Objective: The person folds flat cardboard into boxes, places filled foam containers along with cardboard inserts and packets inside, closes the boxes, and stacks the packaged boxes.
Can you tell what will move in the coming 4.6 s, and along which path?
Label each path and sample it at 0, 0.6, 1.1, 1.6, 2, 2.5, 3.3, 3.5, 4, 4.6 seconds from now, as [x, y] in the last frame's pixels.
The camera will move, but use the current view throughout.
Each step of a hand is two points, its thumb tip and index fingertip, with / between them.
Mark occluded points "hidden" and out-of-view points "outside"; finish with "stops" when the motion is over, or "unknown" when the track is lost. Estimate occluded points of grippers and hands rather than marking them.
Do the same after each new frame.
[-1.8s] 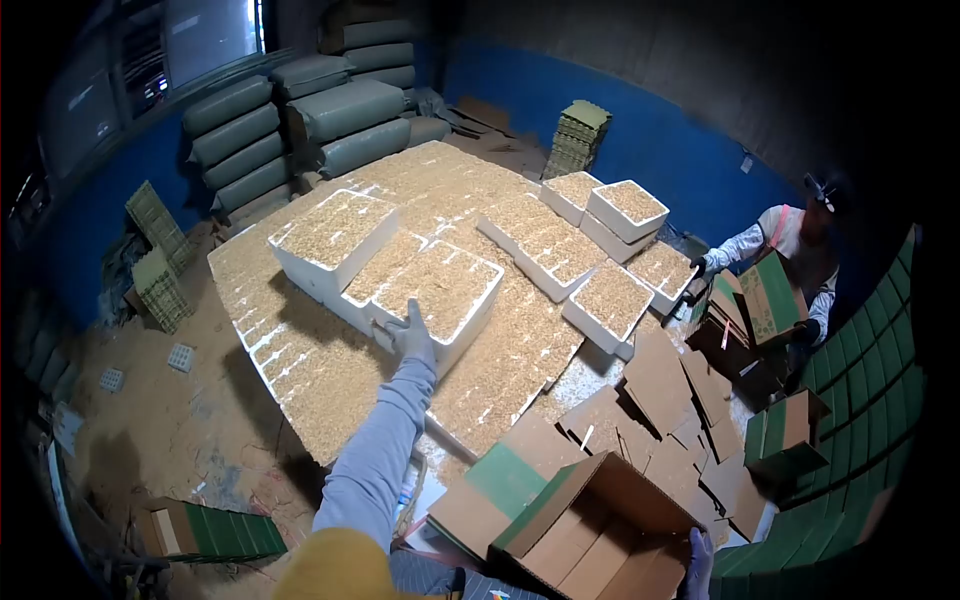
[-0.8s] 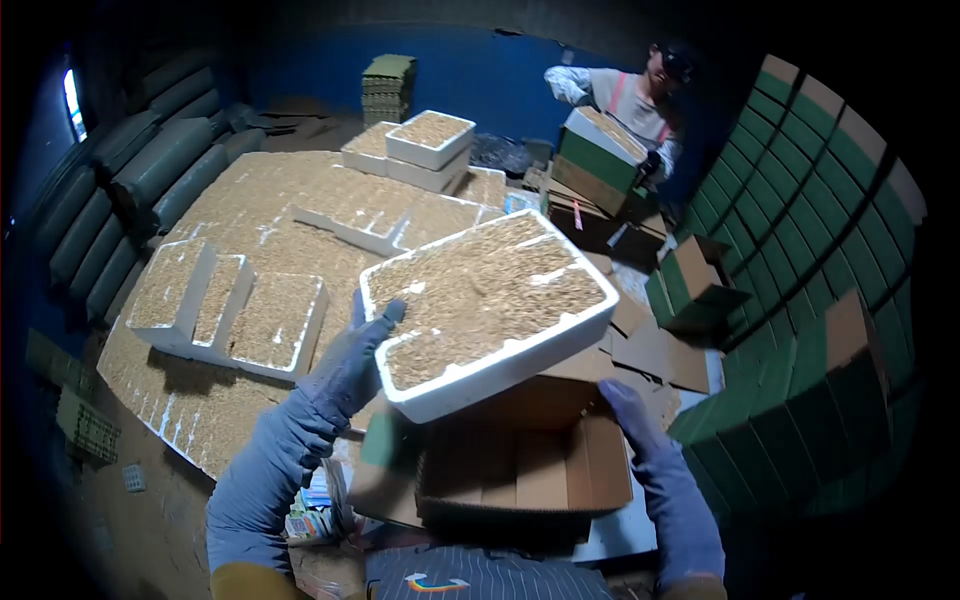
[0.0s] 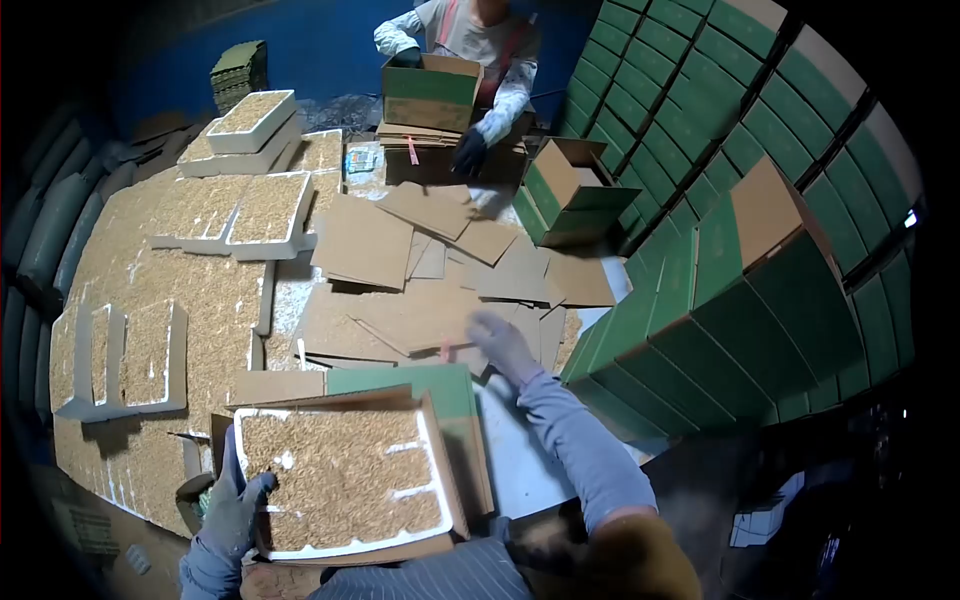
green and brown cardboard box: [348, 480] [348, 480] [348, 480] [348, 480] [348, 480] [348, 480] [348, 480] [350, 475] [456, 497] [883, 342]
brown cardboard insert sheet: [510, 330] [501, 327] [445, 245] [425, 292] [424, 303] [322, 479] [329, 490] [329, 490] [329, 490] hidden
small printed packet: hidden hidden hidden [220, 499] [161, 477] hidden hidden hidden hidden hidden
left hand: [266, 483]/[234, 427] [230, 463]/[209, 428] [224, 505]/[213, 495] [233, 507]/[223, 500] [182, 496]/[180, 494] [294, 513]/[282, 500] [224, 475]/[220, 440] [281, 491]/[271, 455] [370, 480]/[358, 429] [718, 290]/[735, 265]
right hand: [468, 335]/[471, 320] [509, 316]/[509, 304] [533, 364]/[530, 340] [509, 416]/[507, 400] [512, 433]/[512, 420] [416, 516]/[414, 511] [464, 442]/[458, 423] [394, 473]/[400, 440] [527, 514]/[517, 491] [881, 425]/[876, 403]

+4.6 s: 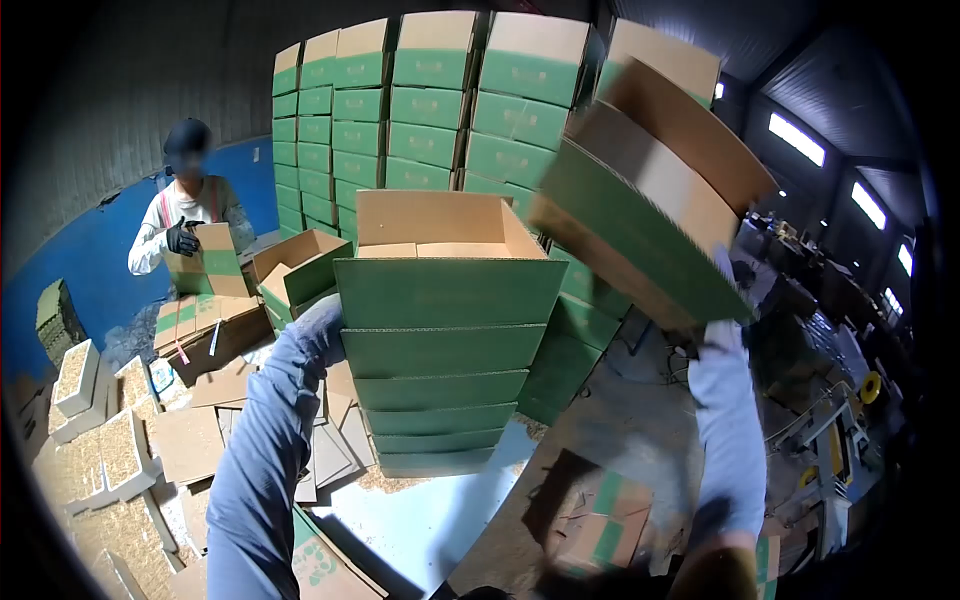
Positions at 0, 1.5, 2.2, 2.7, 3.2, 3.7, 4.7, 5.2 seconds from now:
green and brown cardboard box: [653, 195] [351, 221] stops
green and brown cardboard box: [330, 562] outside outside outside outside outside [299, 566] outside
brown cardboard insert sheet: hidden hidden hidden hidden hidden hidden [228, 492] [261, 474]
left hand: [371, 334]/[379, 300] outside [199, 587]/[155, 557] outside unknown
right hand: [710, 255]/[686, 246] [234, 582]/[198, 559] outside [262, 548]/[257, 515] [260, 528]/[258, 526] [253, 533]/[259, 533] [240, 520]/[234, 516] [273, 470]/[284, 439]

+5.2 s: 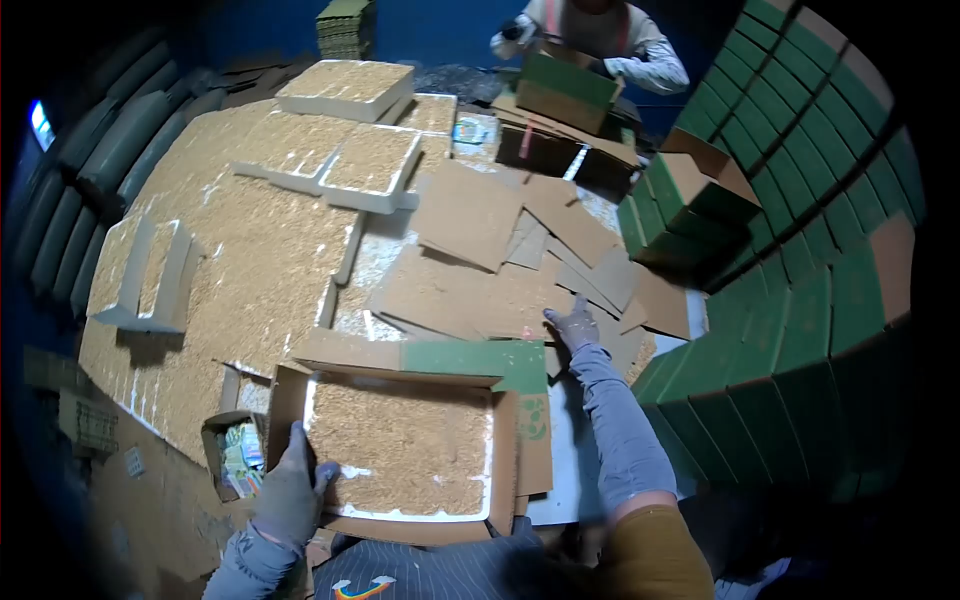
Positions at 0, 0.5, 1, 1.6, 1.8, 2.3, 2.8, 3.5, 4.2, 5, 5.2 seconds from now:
green and brown cardboard box: [528, 417] [528, 417] [528, 417] [528, 417] [528, 417] [528, 417] [528, 417] [528, 417] [528, 417] [432, 443] [400, 472]
brown cardboard insert sheet: [525, 307] [594, 300] [622, 330] [628, 352] [363, 444] [395, 458] [397, 452] [397, 452] hidden hidden hidden
small printed packet: hidden hidden [252, 439] [205, 413] hidden hidden hidden hidden hidden hidden hidden
left hand: [330, 469]/[295, 423] [240, 449]/[232, 437] [259, 443]/[251, 437] [218, 437]/[215, 435] [283, 464]/[275, 443] [345, 456]/[343, 438] [344, 447]/[332, 424] [824, 300]/[849, 245] [855, 277]/[846, 263] [376, 538]/[381, 493] [323, 492]/[326, 451]
right hand: [543, 317]/[576, 300] [629, 313]/[628, 317] [673, 379]/[678, 360] [655, 452]/[665, 424] [488, 511]/[450, 494] [429, 520]/[420, 503] [445, 453]/[450, 444] outside unknown

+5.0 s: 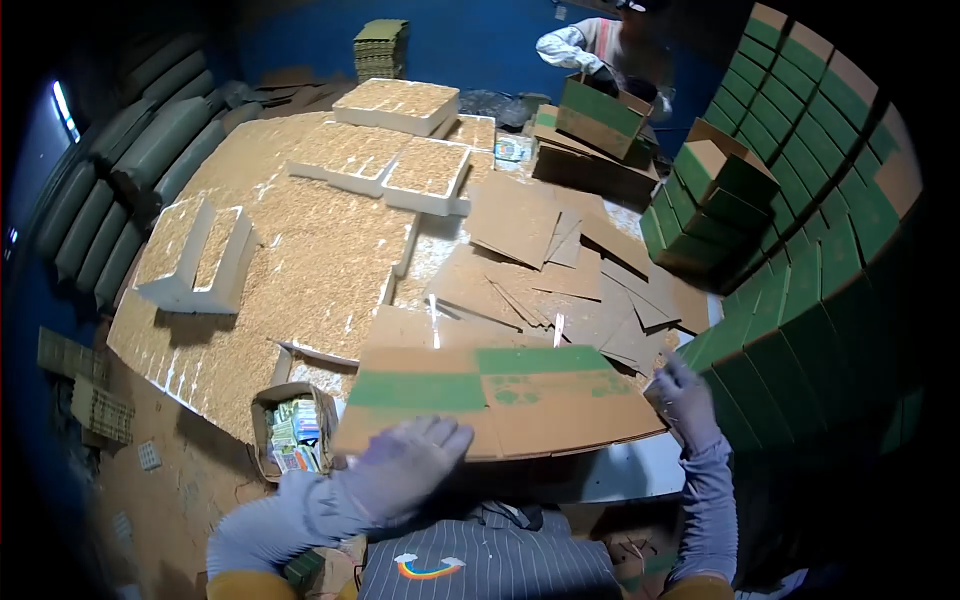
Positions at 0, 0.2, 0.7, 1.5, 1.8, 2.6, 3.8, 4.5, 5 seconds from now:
green and brown cardboard box: [495, 402] [476, 416] [505, 414] [491, 402] [501, 388] [510, 385] [473, 390] stops
filled white foam container: [338, 307] [338, 307] [338, 307] [338, 307] [338, 307] [337, 306] [474, 397] [466, 393] [466, 393]
brown cardboard insert sheet: hidden hidden hidden hidden hidden hidden [629, 307] [604, 300] [627, 305]
left hand: [453, 478]/[463, 428] [426, 407]/[425, 377] [464, 410]/[480, 323] [451, 459]/[474, 421] [411, 356]/[401, 346] [302, 312]/[289, 325] [419, 377]/[400, 338] [401, 363]/[388, 326] [278, 403]/[273, 396]
right hand: [657, 378]/[664, 358] [582, 392]/[571, 350] [551, 437]/[573, 434] [593, 354]/[589, 329] [593, 342]/[586, 335] [607, 352]/[601, 344] [593, 300]/[588, 294] [588, 313]/[602, 295] [646, 314]/[653, 309]

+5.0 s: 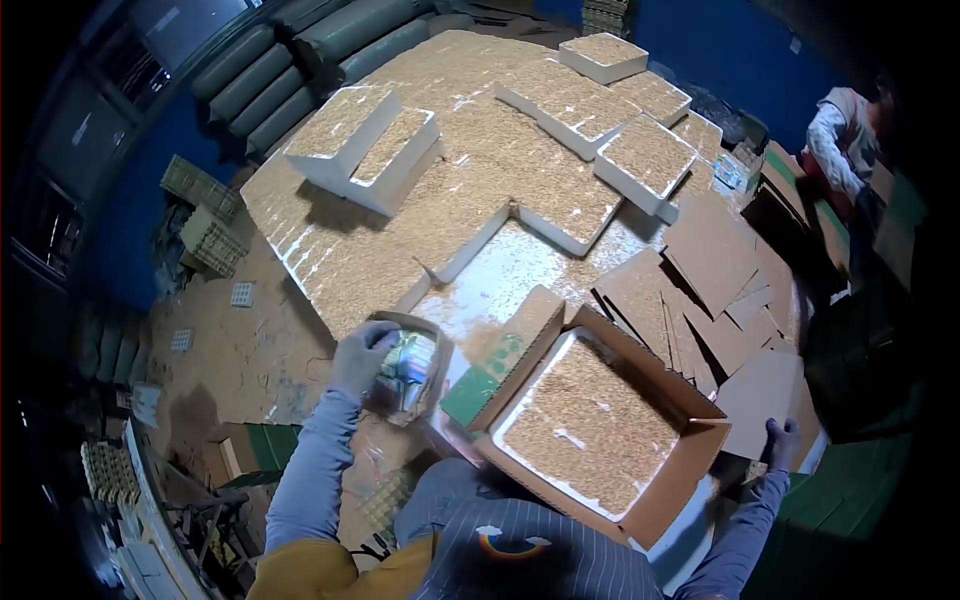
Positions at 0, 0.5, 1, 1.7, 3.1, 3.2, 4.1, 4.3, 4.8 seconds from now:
green and brown cardboard box: [502, 360] [502, 360] [502, 360] [502, 360] [502, 360] [502, 360] [590, 425] [603, 439] [609, 445]
brown cardboard insert sheet: [762, 402] [793, 422] [812, 450] [603, 443] hidden hidden hidden hidden hidden
small printed packet: hidden [417, 351] [416, 309] hidden hidden hidden hidden hidden hidden
left hand: [395, 339]/[394, 329] [424, 362]/[417, 349] [413, 326]/[408, 318] [547, 421]/[553, 402] unknown
right hand: [772, 423]/[780, 422] [802, 484]/[812, 467] [787, 540]/[803, 528] [599, 508]/[603, 485] unknown

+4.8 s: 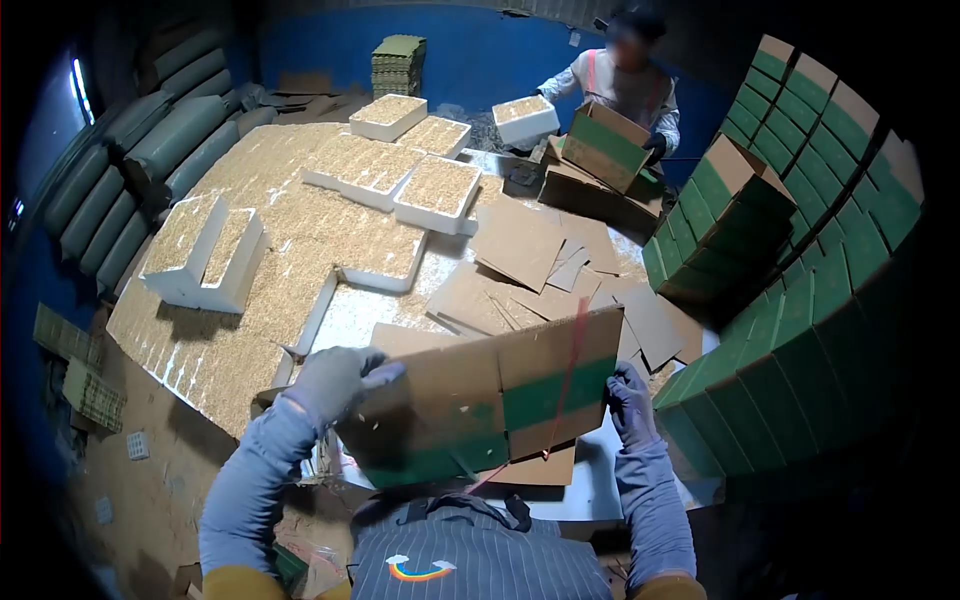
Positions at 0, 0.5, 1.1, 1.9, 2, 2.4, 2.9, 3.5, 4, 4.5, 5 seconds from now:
green and brown cardboard box: [480, 402] [482, 409] [496, 396] [501, 403] [505, 409] [502, 397] [505, 404] [501, 409] [486, 420] [487, 406] [487, 406]
filled white foam container: [382, 252] [382, 252] [382, 252] [382, 252] [382, 252] [382, 251] [382, 242] [512, 285] [482, 403] stops
brown cardboard insert sheet: [606, 334] [606, 334] [606, 334] [606, 334] [606, 334] [606, 334] [606, 334] [606, 334] [606, 334] [607, 327] [636, 298]
left hand: [390, 367]/[379, 372] [404, 370]/[399, 363] [489, 368]/[500, 311] [408, 346]/[416, 351] [423, 345]/[418, 355] [372, 262]/[353, 296] [372, 245]/[333, 265] [428, 290]/[433, 289] [425, 401]/[408, 353] [436, 400]/[414, 355] [309, 409]/[303, 398]
right hand: [608, 380]/[606, 368] [557, 395]/[564, 363] [517, 451]/[490, 431] [597, 342]/[589, 325] [591, 357]/[585, 362] [591, 355]/[583, 361] [599, 358]/[586, 364] [574, 321]/[568, 325] [565, 339]/[560, 340] [602, 342]/[636, 351] [673, 307]/[679, 299]

